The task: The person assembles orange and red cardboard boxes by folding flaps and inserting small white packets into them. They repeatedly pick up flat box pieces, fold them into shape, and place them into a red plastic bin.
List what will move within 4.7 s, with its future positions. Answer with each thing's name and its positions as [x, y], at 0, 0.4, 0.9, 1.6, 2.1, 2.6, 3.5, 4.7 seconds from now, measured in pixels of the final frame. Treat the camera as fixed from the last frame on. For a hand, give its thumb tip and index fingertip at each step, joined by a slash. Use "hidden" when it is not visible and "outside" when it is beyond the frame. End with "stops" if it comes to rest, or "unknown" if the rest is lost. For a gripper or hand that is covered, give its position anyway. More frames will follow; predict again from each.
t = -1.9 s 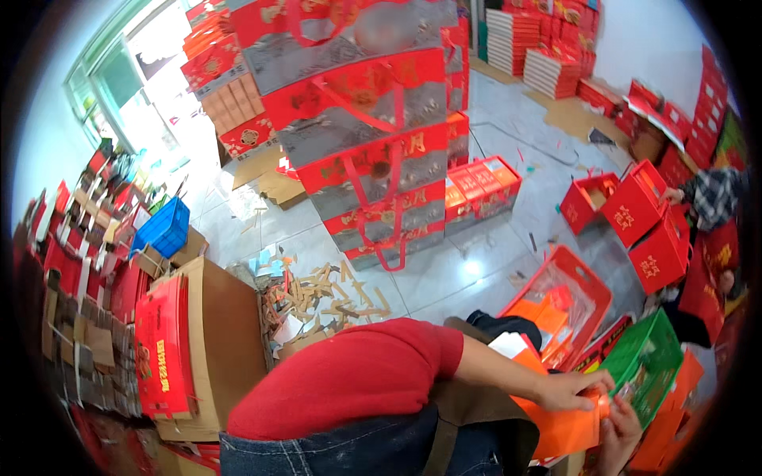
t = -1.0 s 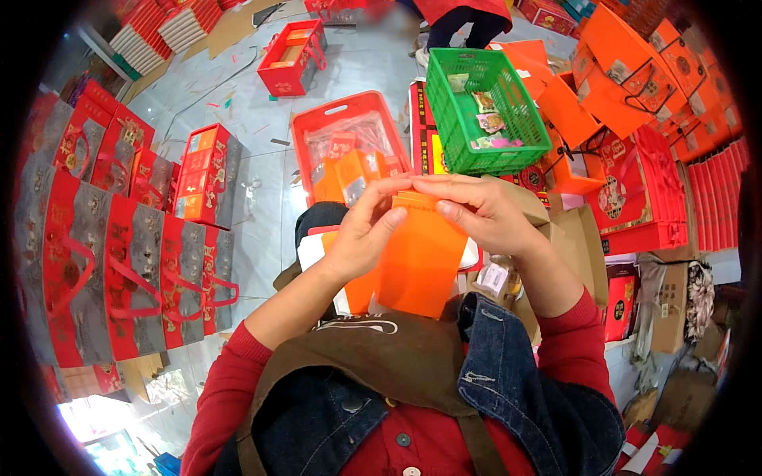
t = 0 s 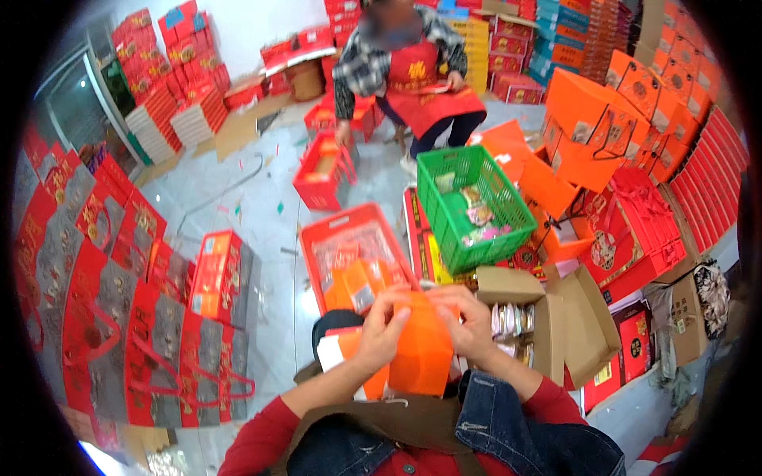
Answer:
orange cardboard box: [421, 343] [426, 330] [426, 321] [426, 335] [423, 333] [399, 327] [353, 348] [367, 341]
left hand: [407, 311]/[408, 297] [408, 307]/[392, 272] [409, 294]/[393, 249] [391, 295]/[398, 291] [390, 289]/[395, 271] [382, 291]/[377, 276] [306, 351]/[323, 348] [314, 340]/[339, 345]
right hand: [439, 311]/[434, 302] [444, 288]/[443, 283] [450, 264]/[442, 256] [455, 283]/[445, 279] [438, 273]/[428, 270] [434, 284]/[426, 275] [480, 327]/[476, 332] [495, 288]/[491, 295]

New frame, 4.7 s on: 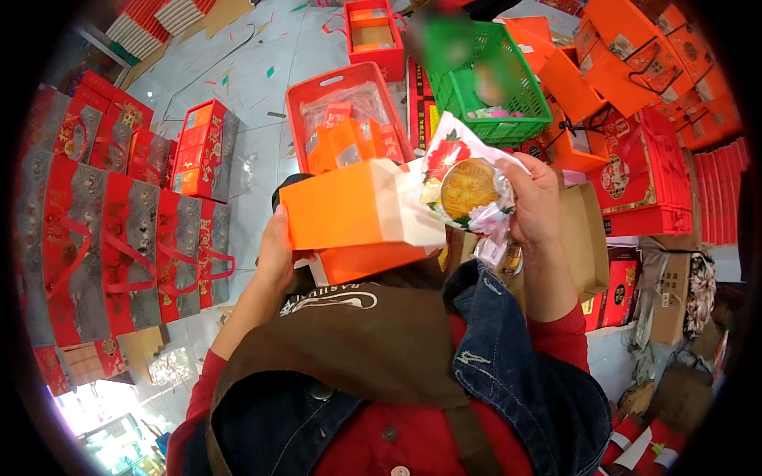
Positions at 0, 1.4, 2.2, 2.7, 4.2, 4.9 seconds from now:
orange cardboard box: [343, 206] [327, 239] [320, 224] [310, 219] [376, 238] [383, 234]
white mooncake packet: [472, 184] [403, 256] hidden hidden hidden hidden
left hand: [281, 204]/[310, 210] [275, 209]/[291, 220] [274, 225]/[284, 230] [279, 252]/[288, 231] [344, 184]/[347, 177] [361, 189]/[365, 166]
right hand: [502, 159]/[496, 166] [436, 279]/[427, 276] [375, 234]/[368, 222] [365, 189]/[389, 151] [389, 208]/[384, 187] [396, 186]/[380, 170]

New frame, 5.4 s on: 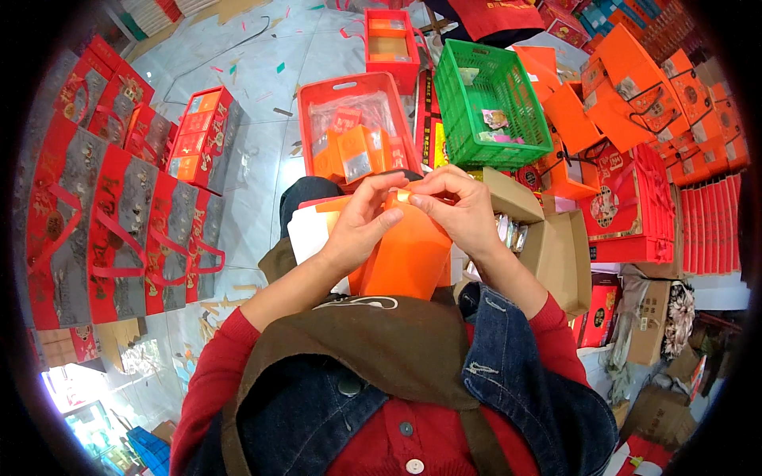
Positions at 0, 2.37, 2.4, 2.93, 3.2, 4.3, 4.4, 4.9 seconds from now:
orange cardboard box: [408, 246] [351, 160] [351, 159] [345, 148] stops
stack of flat red box blanks: hidden hidden hidden [432, 199] [445, 209] [516, 258] [513, 260] [551, 213]
stack of flat orange box blanks: [339, 238] [339, 238] [339, 238] [352, 221] [366, 235] [390, 251] stops
left hand: [401, 212]/[402, 178] [341, 169]/[329, 171] [340, 169]/[325, 170] [345, 226]/[348, 193] [350, 243]/[348, 208] [358, 231]/[355, 213] [361, 229]/[362, 208] [358, 232]/[355, 218]
right hand: [417, 200]/[418, 193] [528, 214]/[516, 214] [532, 214]/[517, 214] [441, 197]/[433, 195] [438, 198]/[429, 200] [521, 220]/[503, 218] [520, 224]/[500, 221] [579, 211]/[580, 198]

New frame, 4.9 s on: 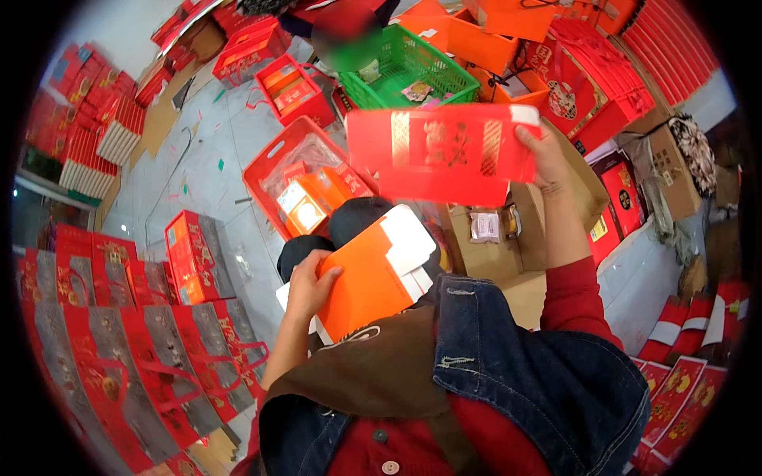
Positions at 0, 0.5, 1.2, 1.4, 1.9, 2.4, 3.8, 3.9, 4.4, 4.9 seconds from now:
red cardboard box: [443, 152] [366, 269] [374, 269] [373, 260] [263, 264] [282, 266] [348, 247] [346, 250] [343, 260] [345, 263]
stack of flat red box blanks: [445, 164] [352, 302] [338, 310] stops
left hand: [339, 270]/[331, 260] [254, 261]/[255, 244] [387, 320]/[370, 250] [379, 319]/[352, 232] [251, 336]/[305, 232] [272, 336]/[310, 229] [310, 211]/[311, 211] [308, 214]/[307, 214] [315, 225]/[289, 212] [324, 236]/[301, 208]
right hand: [518, 128]/[513, 115] [414, 215]/[408, 201] [416, 215]/[412, 204] [378, 176]/[370, 176] [275, 233]/[242, 191] [294, 271]/[270, 249] [341, 193]/[338, 190] [338, 193]/[337, 188] [322, 212]/[311, 206] [327, 209]/[315, 202]

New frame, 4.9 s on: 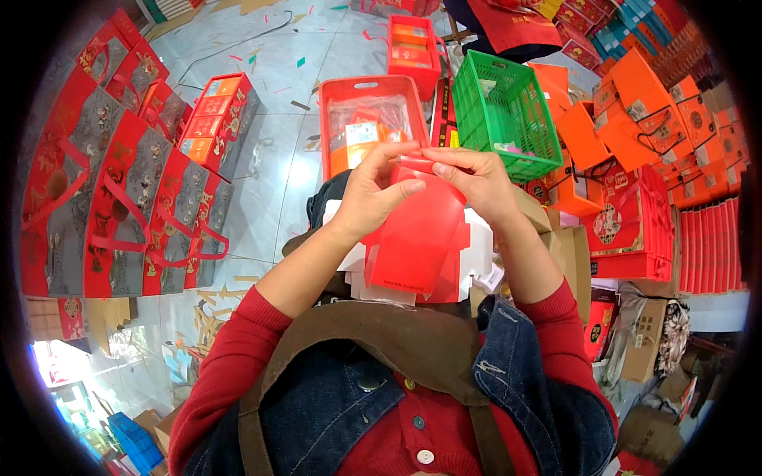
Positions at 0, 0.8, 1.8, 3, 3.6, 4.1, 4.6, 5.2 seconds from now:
red cardboard box: [417, 224] [418, 226] [412, 218] [381, 252] [390, 237] [394, 240] [400, 239] [381, 190]
white mooncake packet: hidden hidden hidden [504, 244] [499, 269] [453, 283] [456, 265] hidden
left hand: [422, 187]/[414, 148] [418, 187]/[416, 161] [418, 184]/[423, 164] [337, 221]/[338, 208] [340, 196]/[342, 190] [345, 208]/[344, 199] [350, 209]/[349, 199] [318, 192]/[313, 181]
right hand: [436, 167]/[429, 154] [446, 162]/[437, 159] [439, 189]/[440, 182] [500, 252]/[501, 258] [513, 283]/[508, 270] [454, 307]/[454, 300] [470, 265]/[471, 259] [468, 242]/[501, 198]

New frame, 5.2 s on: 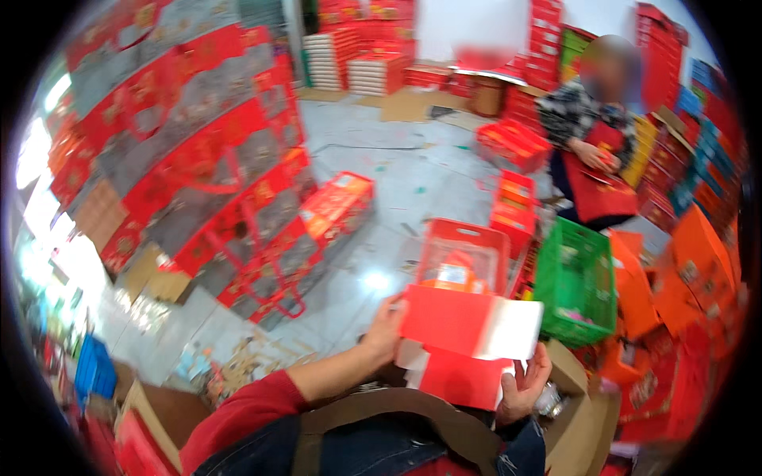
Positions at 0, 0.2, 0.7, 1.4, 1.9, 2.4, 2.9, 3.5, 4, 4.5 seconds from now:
red cardboard box: [452, 320] [480, 337] [470, 347] [460, 347] [451, 358] [452, 352] [448, 350] [447, 354] [432, 347] [460, 317]
left hand: [406, 305]/[405, 296] [443, 356]/[442, 323] [471, 339]/[475, 308] [457, 318]/[459, 312] [466, 330]/[464, 304] [454, 338]/[456, 308] [450, 343]/[450, 305] [439, 340]/[442, 322] [424, 322]/[423, 318] [444, 278]/[450, 284]
right hand: [503, 373]/[540, 346] [481, 357]/[510, 331] [498, 352]/[519, 329] [496, 324]/[494, 307] [480, 327]/[475, 310] [471, 328]/[465, 313] [462, 327]/[462, 316] [477, 336]/[478, 330] [473, 345]/[472, 318] [489, 316]/[487, 288]

